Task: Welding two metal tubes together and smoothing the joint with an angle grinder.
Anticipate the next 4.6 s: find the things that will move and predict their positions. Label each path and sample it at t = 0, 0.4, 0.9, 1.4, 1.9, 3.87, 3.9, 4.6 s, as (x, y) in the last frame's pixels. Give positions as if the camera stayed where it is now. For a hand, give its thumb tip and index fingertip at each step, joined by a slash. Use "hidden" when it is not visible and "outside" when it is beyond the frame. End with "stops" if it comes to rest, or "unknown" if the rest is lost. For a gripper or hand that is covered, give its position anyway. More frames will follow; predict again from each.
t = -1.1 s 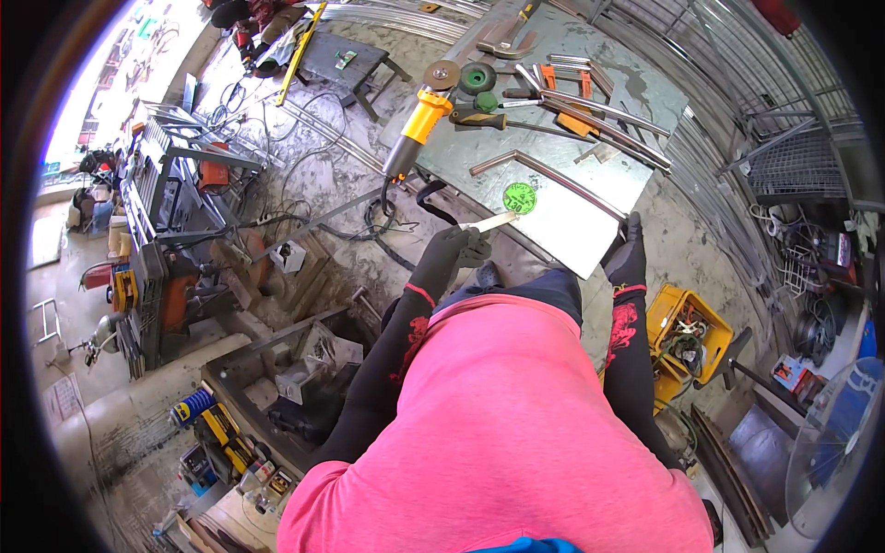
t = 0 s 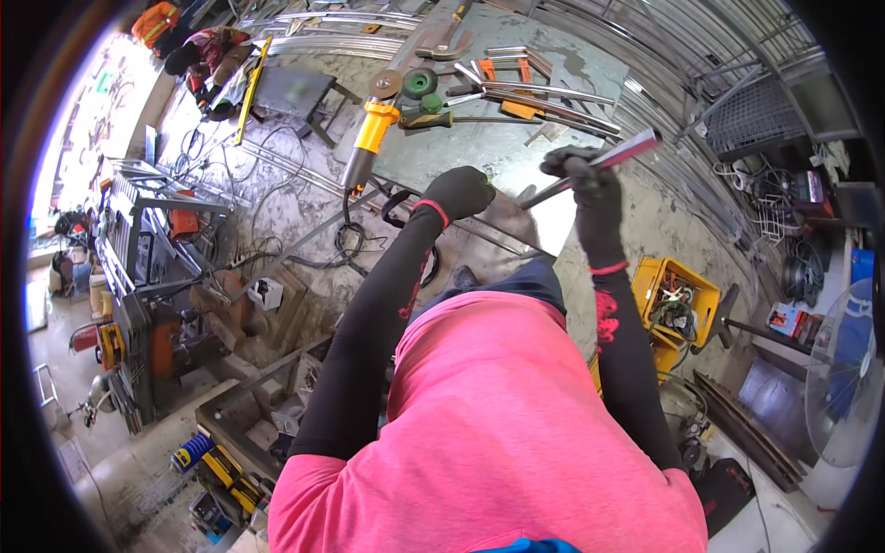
bent steel tube: (588, 167) (611, 173) (582, 184) (592, 171) (558, 172) (568, 167) (566, 167) (535, 202)
left hand: (487, 192)/(480, 196) (480, 221)/(484, 232) (487, 216)/(494, 238) (463, 206)/(454, 226) (497, 221)/(515, 239) (508, 272)/(500, 281) (504, 267)/(499, 280) (508, 230)/(500, 154)
right hand: (574, 161)/(563, 154) (619, 160)/(600, 165) (590, 157)/(581, 162) (604, 151)/(595, 155) (564, 144)/(553, 150) (576, 150)/(553, 179) (578, 150)/(550, 173) (543, 263)/(532, 244)

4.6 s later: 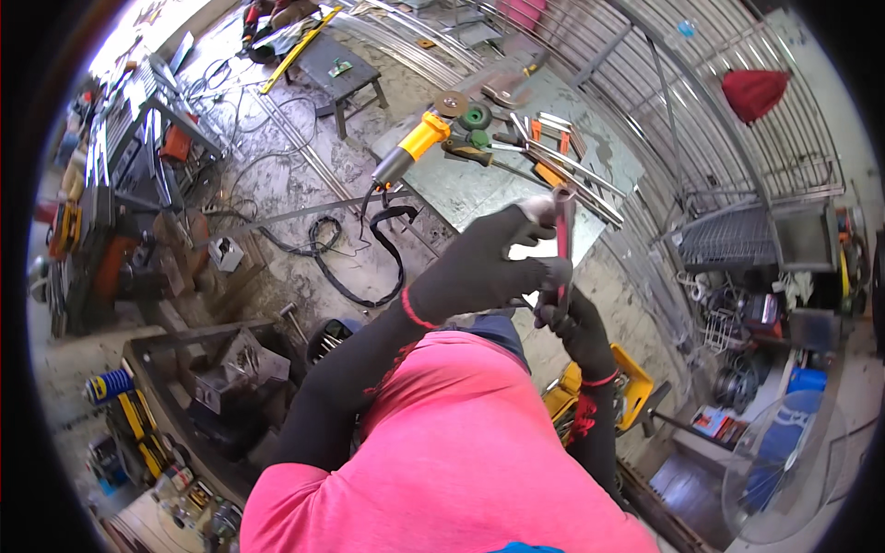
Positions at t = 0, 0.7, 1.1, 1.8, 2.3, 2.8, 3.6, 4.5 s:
bent steel tube: (564, 256) (591, 291) (634, 266) (604, 264) (601, 266) (599, 266) (584, 266) (633, 269)
small thin metal deburring tool: hidden (557, 284) (552, 284) (543, 285) (541, 290) (542, 290) (542, 273) hidden
left hand: (553, 269)/(561, 209) (579, 307)/(597, 264) (563, 260)/(565, 190) (572, 302)/(585, 260) (573, 308)/(578, 271) (572, 308)/(578, 271) (571, 287)/(544, 274) (534, 264)/(537, 287)
right hand: (546, 309)/(537, 291) (553, 294)/(564, 267) (609, 250)/(611, 244) (643, 247)/(624, 230) (639, 247)/(619, 230) (635, 245)/(615, 232) (617, 262)/(588, 242) (671, 256)/(653, 224)

